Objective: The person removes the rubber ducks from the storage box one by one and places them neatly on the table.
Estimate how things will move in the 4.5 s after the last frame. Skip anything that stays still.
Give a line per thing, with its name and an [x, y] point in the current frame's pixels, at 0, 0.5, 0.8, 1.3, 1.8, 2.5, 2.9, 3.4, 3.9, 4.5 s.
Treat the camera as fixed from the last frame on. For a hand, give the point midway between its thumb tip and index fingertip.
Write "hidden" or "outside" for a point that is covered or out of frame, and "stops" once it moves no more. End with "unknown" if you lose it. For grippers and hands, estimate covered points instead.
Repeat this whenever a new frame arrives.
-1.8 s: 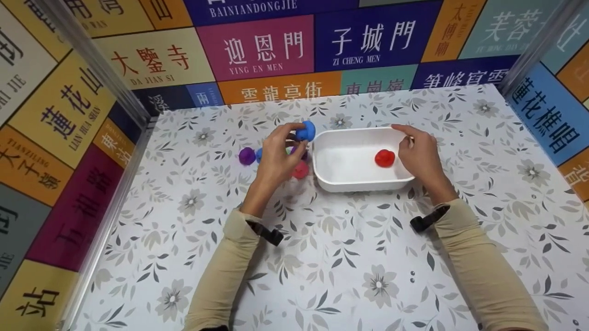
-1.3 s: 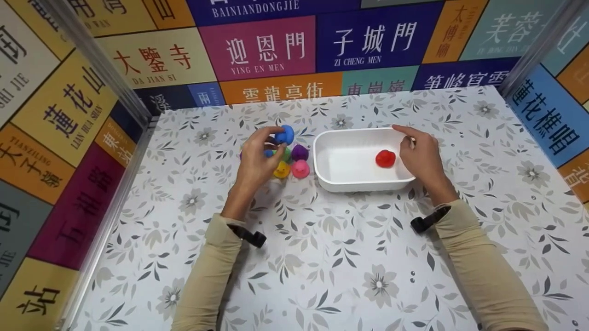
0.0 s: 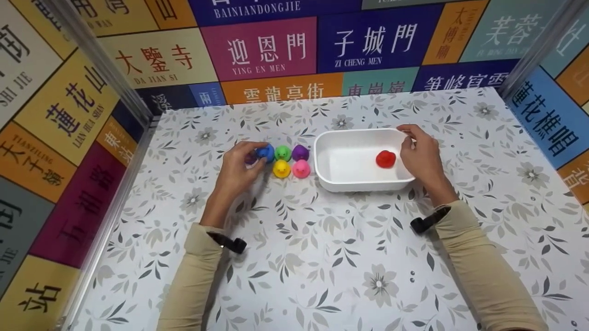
blue rubber duck: [264, 153] [265, 160] [263, 164] stops
left hand: [273, 148] [274, 157] [273, 160] [273, 167] [272, 167] [270, 166] [271, 167] [271, 167] [271, 159] [286, 158]

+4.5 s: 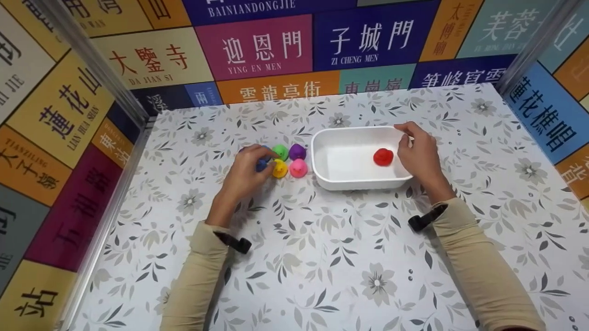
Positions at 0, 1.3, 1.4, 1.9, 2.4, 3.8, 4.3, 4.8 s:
red rubber duck: [383, 157] [383, 157] [383, 157] [383, 157] [384, 157] [363, 138] [327, 131] [289, 125]
left hand: [283, 158] [363, 160] [369, 159] [384, 155] [389, 154] [373, 141] [338, 133] [300, 125]

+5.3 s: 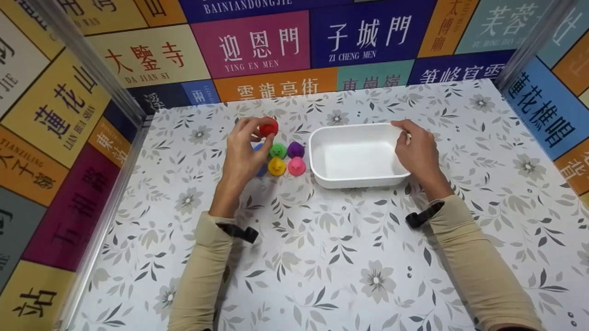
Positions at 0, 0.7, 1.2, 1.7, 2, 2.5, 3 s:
red rubber duck: [268, 128] [248, 138] [236, 147] [235, 156] [237, 162] [241, 169] [240, 169]
left hand: [278, 126] [260, 133] [248, 142] [244, 152] [248, 159] [251, 166] [249, 166]

